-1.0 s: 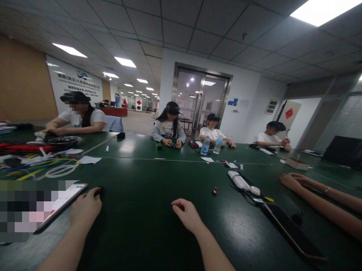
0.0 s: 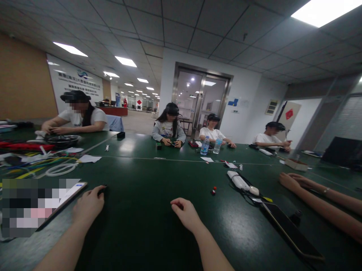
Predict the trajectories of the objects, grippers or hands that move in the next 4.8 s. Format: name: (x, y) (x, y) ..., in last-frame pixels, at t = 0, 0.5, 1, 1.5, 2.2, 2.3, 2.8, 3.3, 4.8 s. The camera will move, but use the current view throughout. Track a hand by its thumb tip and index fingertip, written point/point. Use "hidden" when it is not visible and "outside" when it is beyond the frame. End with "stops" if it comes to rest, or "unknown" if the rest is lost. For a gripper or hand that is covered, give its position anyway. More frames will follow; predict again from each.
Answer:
small black box: (102, 190) (162, 218) (160, 216) stops
left hand: (104, 191)/(103, 187) (160, 225)/(164, 205) (158, 223)/(164, 210) (158, 223)/(166, 212) (158, 223)/(166, 212) (158, 224)/(166, 212) (158, 224)/(166, 212) (159, 224)/(166, 212) (158, 223)/(164, 208)
right hand: (174, 207)/(171, 204) (168, 230)/(165, 216) (193, 187)/(195, 185) (193, 187)/(193, 184) (194, 186)/(194, 187) (195, 186)/(194, 187) (193, 187)/(193, 186) (193, 188)/(193, 187) (166, 222)/(163, 216)

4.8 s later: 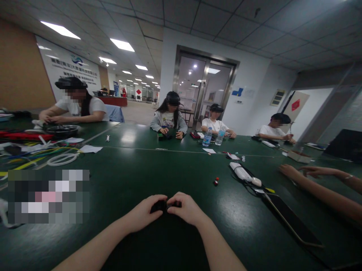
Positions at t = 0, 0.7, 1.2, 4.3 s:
small black box: (162, 206) (167, 202) (103, 180) (104, 180)
left hand: (162, 213)/(167, 198) (160, 212)/(170, 208) (101, 181)/(101, 177) (103, 180)/(101, 177)
right hand: (169, 211)/(166, 206) (171, 209)/(169, 199) (175, 201)/(172, 196) (176, 200)/(172, 196)

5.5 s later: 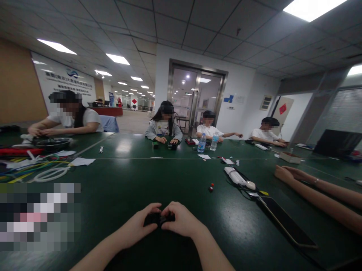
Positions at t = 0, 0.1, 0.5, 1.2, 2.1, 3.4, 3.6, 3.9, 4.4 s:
small black box: (157, 219) (156, 219) (155, 220) (158, 219) (158, 220) (154, 217) (154, 219) (143, 202) (92, 193)
left hand: (155, 226)/(161, 205) (155, 227)/(161, 206) (155, 227)/(161, 207) (155, 229)/(165, 218) (156, 226)/(164, 215) (154, 225)/(161, 207) (155, 225)/(163, 216) (137, 209)/(147, 202) (91, 196)/(89, 190)
right hand: (163, 230)/(161, 218) (163, 224)/(162, 218) (162, 232)/(160, 222) (184, 189)/(185, 181) (187, 186)/(186, 183) (162, 225)/(159, 219) (162, 227)/(159, 219) (168, 215)/(167, 204) (168, 214)/(166, 209)

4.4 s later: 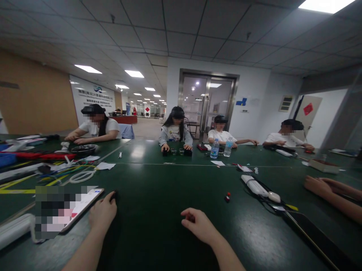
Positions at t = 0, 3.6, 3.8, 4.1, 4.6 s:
small black box: (114, 196) hidden (112, 197) (157, 210) (175, 228)
right hand: (183, 222)/(181, 217) (184, 223)/(181, 216) (184, 223)/(181, 216) (181, 229)/(180, 212) (193, 201)/(193, 199)

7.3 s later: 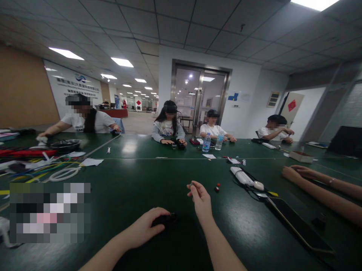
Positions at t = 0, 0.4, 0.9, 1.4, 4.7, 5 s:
small black box: (165, 220) (160, 211) (160, 214) (160, 215) hidden hidden
small silver ring: (191, 184) (182, 191) hidden hidden hidden hidden
left hand: (163, 228)/(172, 217) (158, 219)/(162, 201) (157, 222)/(163, 201) (158, 223)/(164, 202) unknown
right hand: (192, 186)/(191, 182) (183, 193)/(181, 190) (168, 218)/(165, 214) (167, 221)/(163, 216) (177, 208)/(173, 204) (177, 207)/(173, 203)

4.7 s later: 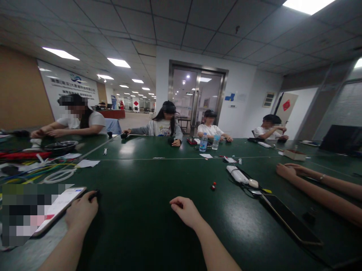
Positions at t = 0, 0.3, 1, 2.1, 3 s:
right hand: (173, 206)/(170, 203) (173, 206)/(170, 202) (168, 228)/(166, 218) (195, 183)/(194, 182) (195, 185)/(194, 185)

